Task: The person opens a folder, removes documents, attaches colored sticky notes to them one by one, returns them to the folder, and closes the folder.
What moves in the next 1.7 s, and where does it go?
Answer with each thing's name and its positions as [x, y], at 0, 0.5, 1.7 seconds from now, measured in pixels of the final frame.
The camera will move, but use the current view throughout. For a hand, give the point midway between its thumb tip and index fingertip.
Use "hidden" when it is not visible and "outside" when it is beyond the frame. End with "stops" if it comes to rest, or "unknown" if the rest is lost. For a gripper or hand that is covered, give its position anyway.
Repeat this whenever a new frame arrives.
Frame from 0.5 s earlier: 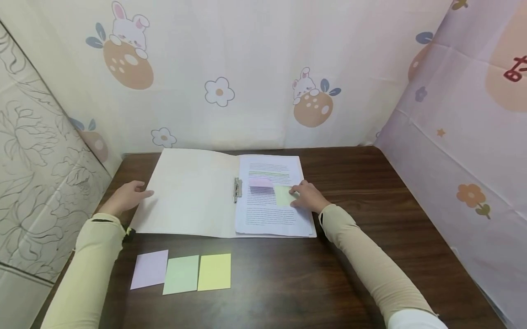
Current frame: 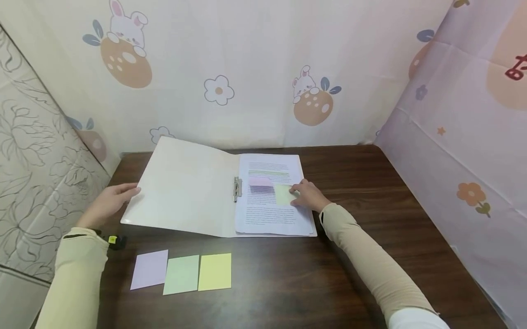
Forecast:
white folder: [218, 190] [220, 185] [266, 188]
left hand: [145, 187] [156, 167] [245, 193]
right hand: [299, 198] [299, 199] [309, 179]

